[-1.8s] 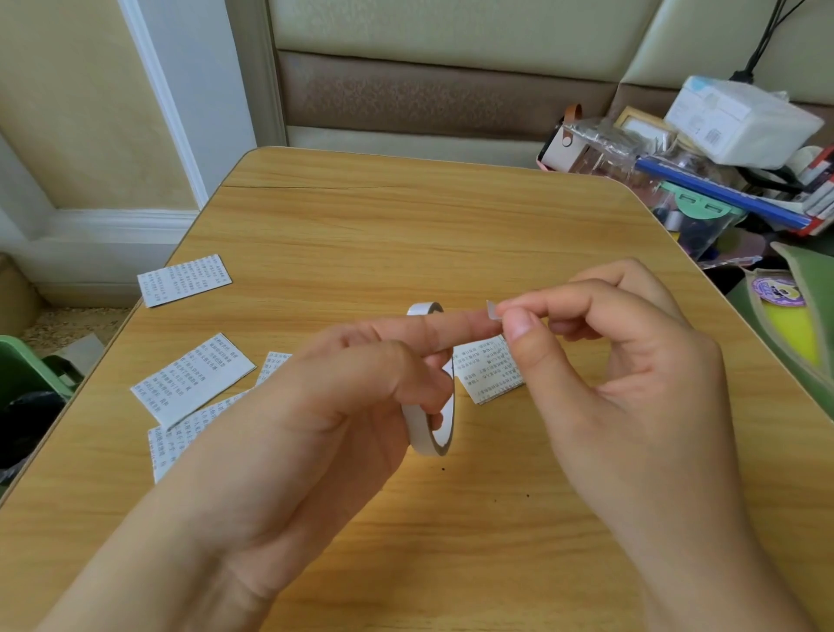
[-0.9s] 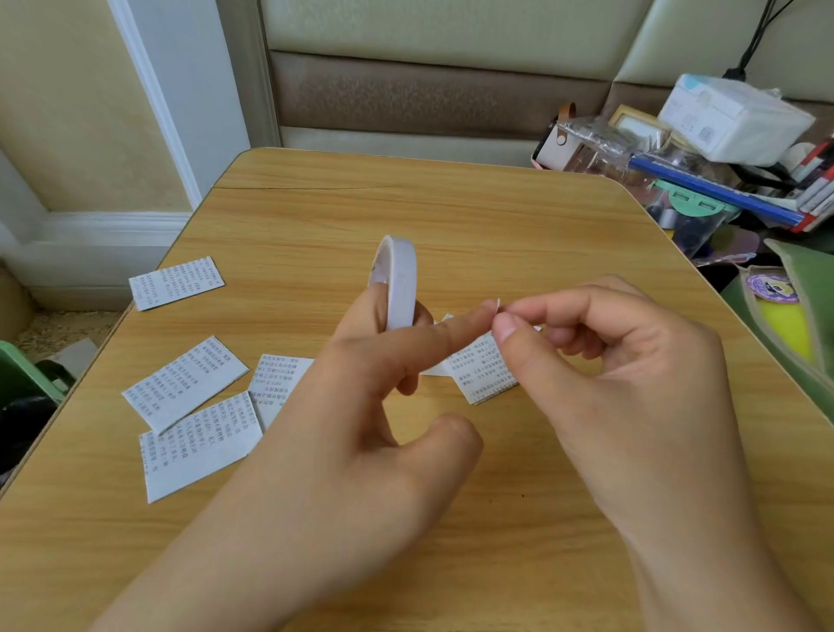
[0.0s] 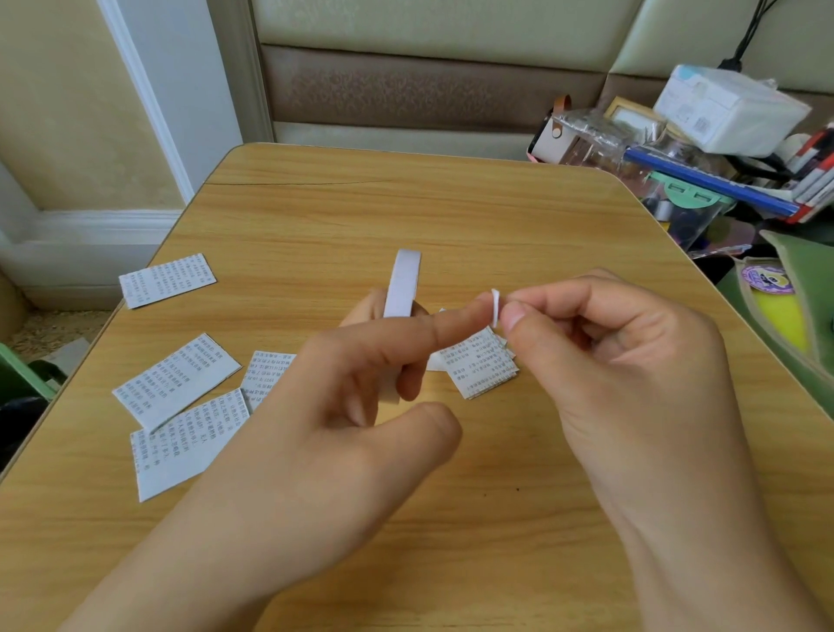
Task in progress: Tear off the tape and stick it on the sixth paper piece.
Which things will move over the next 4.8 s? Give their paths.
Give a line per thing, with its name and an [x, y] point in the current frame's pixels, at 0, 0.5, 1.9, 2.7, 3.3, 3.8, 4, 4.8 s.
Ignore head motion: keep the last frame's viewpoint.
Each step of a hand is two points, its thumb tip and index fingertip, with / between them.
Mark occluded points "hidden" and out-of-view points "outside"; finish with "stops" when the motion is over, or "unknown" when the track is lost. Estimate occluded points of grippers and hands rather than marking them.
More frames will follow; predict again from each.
white tape roll: [400, 306] [391, 282] [401, 306] [397, 292] [405, 314] [400, 313] [399, 294] [402, 316]
left hand: [468, 435]/[545, 314] [463, 426]/[537, 314] [463, 433]/[536, 314] [459, 434]/[533, 323] [455, 437]/[535, 327] [462, 439]/[536, 322] [455, 429]/[530, 312] [453, 434]/[531, 326]
right hand: [490, 316]/[481, 317] [479, 326]/[478, 314] [480, 329]/[475, 323] [474, 340]/[472, 329] [481, 329]/[476, 327] stops

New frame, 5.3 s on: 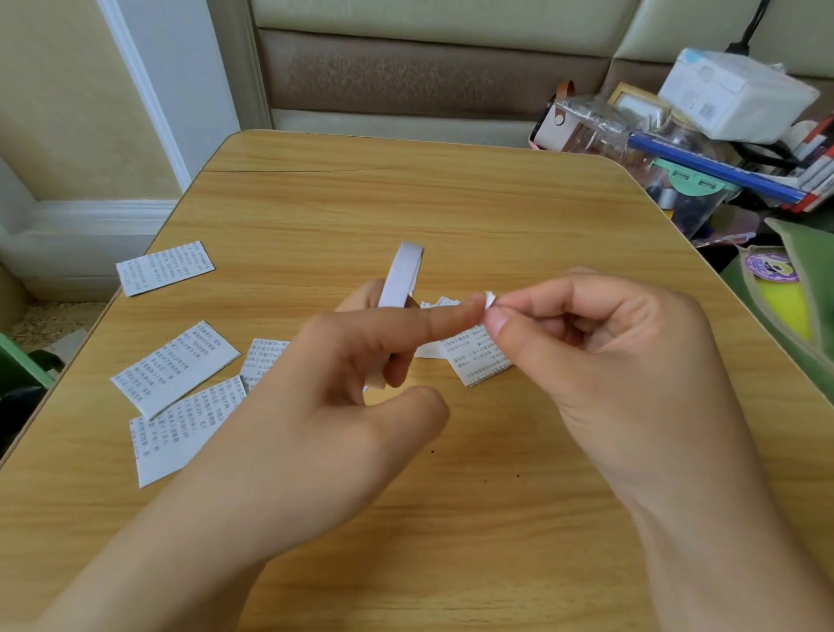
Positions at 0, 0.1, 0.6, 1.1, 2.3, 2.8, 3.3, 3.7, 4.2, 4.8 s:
white tape roll: [399, 296] [401, 299] [398, 296] [399, 289] [392, 271] [396, 293] [396, 273] [399, 292] [398, 277] [401, 296]
left hand: [460, 418]/[536, 311] [458, 421]/[533, 311] [454, 418]/[539, 307] [455, 413]/[539, 301] [440, 397]/[510, 308] [449, 408]/[535, 304] [441, 402]/[519, 317] [450, 409]/[536, 305] [442, 407]/[528, 315] [457, 411]/[538, 312]

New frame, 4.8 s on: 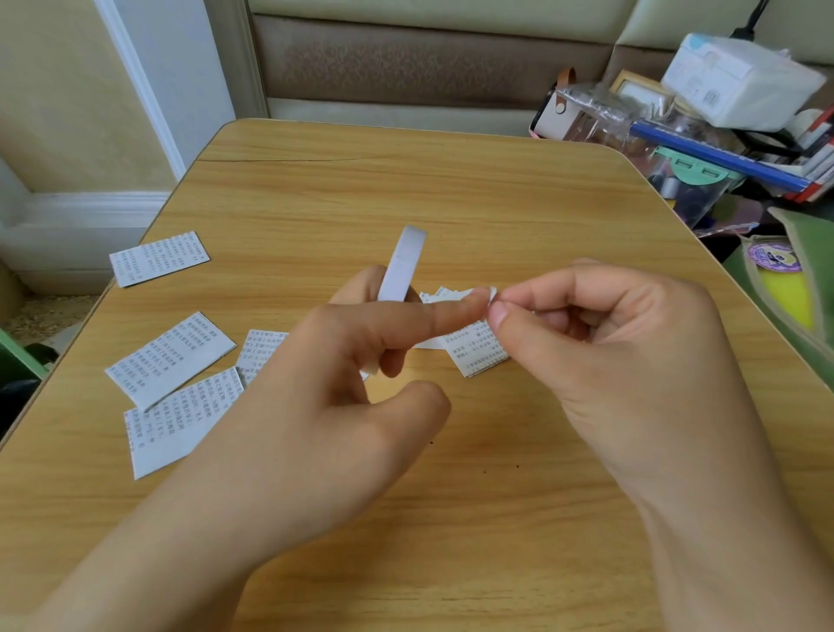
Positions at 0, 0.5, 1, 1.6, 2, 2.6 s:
white tape roll: [397, 283] [415, 306] [412, 329] [390, 273] [394, 256] [401, 277]
small piece of tape: [493, 295] [489, 279] [468, 269] [495, 268] stops
left hand: [456, 401]/[539, 298] [445, 413]/[524, 306] [411, 370]/[466, 312] [463, 386]/[539, 269] [464, 390]/[546, 255] [465, 403]/[541, 267]
right hand: [478, 314]/[479, 306] [496, 286]/[475, 292] [481, 292]/[484, 283] [485, 283]/[486, 268] [482, 278]/[501, 271] [491, 281]/[502, 289]

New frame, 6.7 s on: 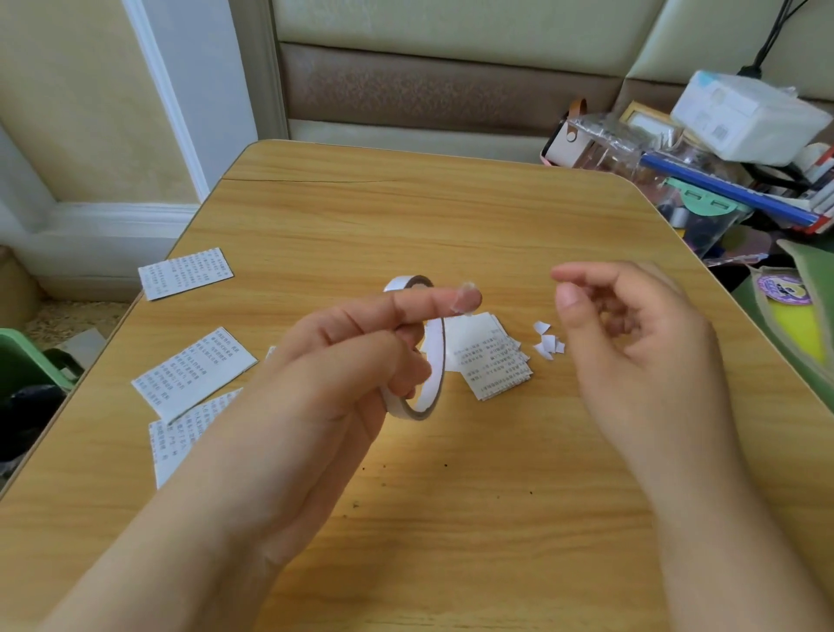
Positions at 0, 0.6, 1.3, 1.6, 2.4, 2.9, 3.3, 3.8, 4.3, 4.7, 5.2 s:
white tape roll: [413, 347] [402, 313] [370, 286] [370, 281] [303, 273] [313, 283] [312, 285] [364, 354] [366, 364] [367, 361] [384, 359]
small piece of tape: [465, 297] [474, 332] [463, 350] [466, 342] [499, 279] [501, 276] [526, 251] [507, 288] [470, 428] stops
printed paper slip with blank margin: [493, 366] [493, 366] [493, 366] [493, 366] [490, 372] [487, 375] [491, 383] [470, 427] [473, 437] stops
left hand: [431, 394]/[492, 317] [456, 394]/[515, 349] [449, 392]/[493, 348] [441, 391]/[497, 339] [373, 351]/[414, 329] [371, 355]/[415, 329] [369, 356]/[417, 330] [410, 475]/[454, 458] [402, 479]/[458, 465] [399, 467]/[454, 454] [396, 460]/[455, 428]
right hand: [565, 283]/[549, 273] [484, 330]/[479, 325] [464, 355]/[456, 355] [490, 352]/[456, 349] [467, 377]/[493, 265] [483, 379]/[488, 263] [503, 384]/[514, 244] [480, 442]/[511, 283] [510, 440]/[464, 439] [509, 435]/[465, 432] [506, 440]/[462, 423]

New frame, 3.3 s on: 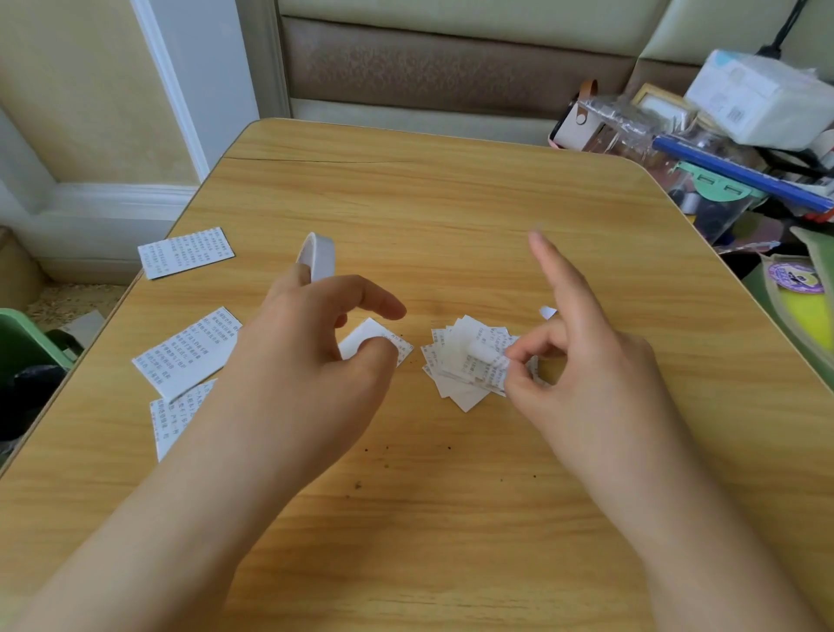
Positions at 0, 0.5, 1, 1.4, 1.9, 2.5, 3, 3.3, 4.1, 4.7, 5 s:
white tape roll: [315, 262] [367, 335] [370, 345] [371, 342] [388, 341] [403, 351] [401, 355] [401, 355] [372, 339] [376, 341] [392, 333]
small piece of tape: [536, 231] [516, 268] [474, 410] [474, 412] [474, 413] [477, 412] [477, 414] [472, 414] hidden hidden hidden
printed paper slip with blank margin: [496, 366] [474, 408] [477, 419] [477, 418] [475, 418] [476, 418] [478, 419] [479, 418] [474, 413] [480, 417] [465, 427]
left hand: [373, 335]/[422, 310] [413, 457]/[458, 441] [405, 461]/[462, 448] [402, 449]/[458, 436] [399, 441]/[459, 411] [399, 448]/[445, 427] [396, 455]/[441, 430] [399, 452]/[448, 427] [377, 423]/[435, 411] [413, 419]/[441, 423] [411, 429]/[421, 433]
right hand: [508, 367]/[523, 223] [484, 425]/[521, 261] [515, 423]/[468, 421] [513, 418]/[469, 415] [511, 423]/[467, 405] [515, 425]/[468, 402] [530, 444]/[466, 429] [519, 429]/[450, 392] [524, 430]/[467, 414] [549, 373]/[522, 367] [498, 352]/[476, 348]

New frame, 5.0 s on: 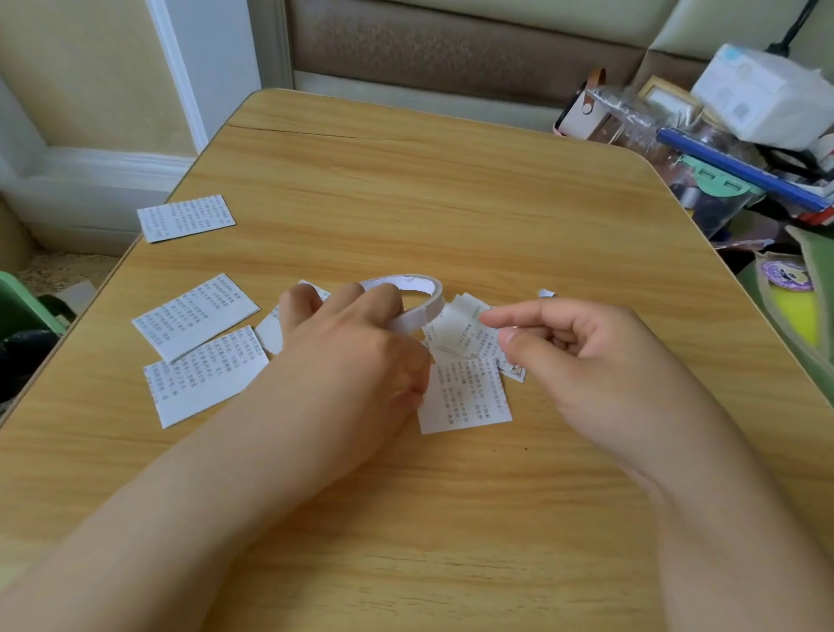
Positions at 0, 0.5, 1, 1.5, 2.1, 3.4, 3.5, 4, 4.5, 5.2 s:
white tape roll: [394, 305] [320, 189] [229, 185] [224, 185] [218, 179] [352, 244] [353, 240] [348, 236] [347, 236] [358, 244]
printed paper slip: [467, 328] [442, 328] [364, 330] [409, 297] [471, 332] [518, 315] [509, 299] [498, 293] [481, 321] [458, 309]
left hand: [408, 399]/[418, 403] [340, 270]/[360, 261] [270, 253]/[296, 220] [291, 246]/[316, 235] [280, 237]/[307, 220] [404, 307]/[426, 311] [415, 300]/[428, 315] [418, 289]/[419, 307] [414, 288]/[420, 304] [410, 278]/[415, 303]
right hand: [498, 327]/[476, 322] [419, 307]/[421, 285] [343, 338]/[378, 299] [424, 285]/[430, 295] [445, 305]/[460, 284] [523, 313]/[523, 324] [523, 302]/[536, 318] [517, 312]/[517, 312] [491, 329]/[486, 338] [480, 288]/[505, 274]

